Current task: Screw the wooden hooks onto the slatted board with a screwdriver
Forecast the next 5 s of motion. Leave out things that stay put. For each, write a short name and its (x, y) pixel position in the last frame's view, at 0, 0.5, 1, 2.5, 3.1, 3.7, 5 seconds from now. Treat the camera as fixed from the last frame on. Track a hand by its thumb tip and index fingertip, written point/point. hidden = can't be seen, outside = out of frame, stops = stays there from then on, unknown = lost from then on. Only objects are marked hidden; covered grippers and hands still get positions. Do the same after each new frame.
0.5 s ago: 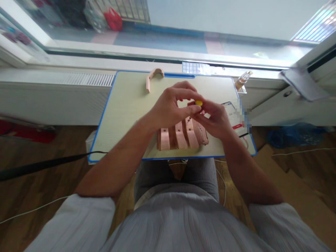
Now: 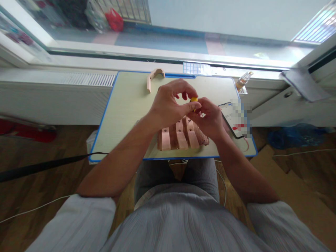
yellow and black screwdriver: (194, 103) (195, 107) (195, 108) (197, 107) (199, 108) (198, 105) (193, 104)
left hand: (195, 103)/(195, 99) (197, 111)/(203, 103) (197, 109)/(198, 104) (195, 108)/(201, 103) (197, 108)/(201, 105) (198, 106)/(200, 101) (197, 104)/(191, 101)
right hand: (187, 112)/(191, 111) (190, 117)/(194, 113) (188, 117)/(192, 110) (191, 115)/(196, 113) (191, 115)/(197, 109) (191, 114)/(200, 114) (186, 111)/(196, 110)

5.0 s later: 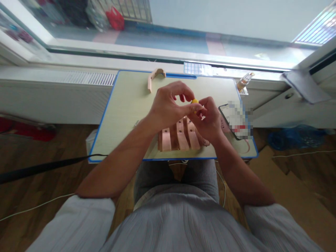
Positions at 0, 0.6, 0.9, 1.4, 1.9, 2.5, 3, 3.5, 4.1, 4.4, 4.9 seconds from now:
left hand: (198, 105)/(193, 102) (196, 107)/(203, 104) (198, 108)/(198, 104) (196, 107)/(194, 104) (193, 107)/(201, 103) (196, 108)/(194, 104) (194, 105)/(196, 102) (192, 106)/(199, 102) (196, 107)/(191, 104) (196, 107)/(195, 104) (193, 107)/(199, 104)
right hand: (188, 112)/(197, 111) (191, 116)/(193, 111) (189, 114)/(198, 114) (189, 114)/(195, 109) (189, 114)/(191, 110) (188, 113)/(199, 114) (191, 115)/(192, 106) (190, 115)/(192, 109) (186, 116)/(197, 114) (189, 115)/(193, 109) (190, 116)/(190, 112)

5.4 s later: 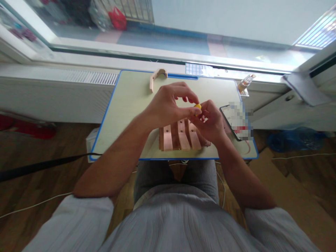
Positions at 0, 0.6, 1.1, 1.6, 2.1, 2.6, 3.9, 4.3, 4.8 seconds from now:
right hand: (188, 116)/(199, 116) (190, 116)/(194, 108) (191, 116)/(194, 113) (188, 115)/(199, 115) (191, 116)/(193, 109) (192, 115)/(194, 113) (193, 114)/(192, 111) (190, 115)/(199, 115) (189, 114)/(200, 114)

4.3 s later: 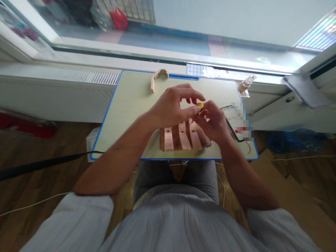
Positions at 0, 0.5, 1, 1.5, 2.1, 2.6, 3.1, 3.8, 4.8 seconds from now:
right hand: (192, 116)/(200, 115) (190, 115)/(201, 114) (195, 116)/(194, 111) (192, 113)/(200, 114) (192, 115)/(197, 111) (191, 116)/(196, 113) (189, 116)/(200, 114) (193, 116)/(197, 112) (195, 116)/(196, 109)

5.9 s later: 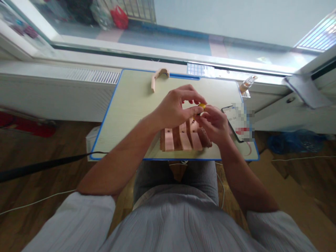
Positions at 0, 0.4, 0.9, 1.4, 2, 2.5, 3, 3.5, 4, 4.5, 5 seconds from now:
left hand: (201, 109)/(204, 108) (203, 111)/(200, 105) (201, 109)/(205, 106) (204, 110)/(202, 107) (201, 109)/(205, 101) (204, 107)/(199, 103) (203, 112)/(203, 102) (201, 109)/(202, 103) (204, 111)/(201, 105) stops
right hand: (195, 118)/(197, 115) (193, 116)/(200, 116) (193, 117)/(195, 114) (191, 115)/(201, 117) (192, 116)/(199, 117) (192, 115)/(197, 121) (193, 116)/(200, 118) (194, 114)/(196, 116) (192, 115)/(200, 119) (192, 114)/(203, 121) (193, 114)/(200, 120)

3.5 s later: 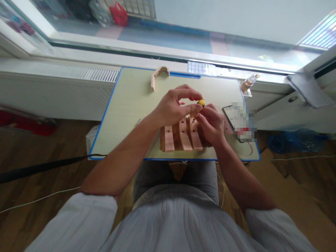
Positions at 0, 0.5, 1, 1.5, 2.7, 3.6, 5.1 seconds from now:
yellow and black screwdriver: (200, 106) (202, 107) (201, 107) (201, 107) (200, 107) (220, 116) (211, 132)
left hand: (202, 109)/(202, 102) (205, 111)/(202, 104) (205, 112)/(203, 103) (204, 109)/(204, 104) (205, 111)/(200, 104) (195, 115)/(195, 116) (176, 131)/(177, 129)
right hand: (195, 114)/(196, 115) (192, 115)/(201, 118) (192, 113)/(203, 121) (194, 113)/(201, 119) (193, 115)/(198, 119) (212, 114)/(216, 115) (206, 132)/(208, 128)

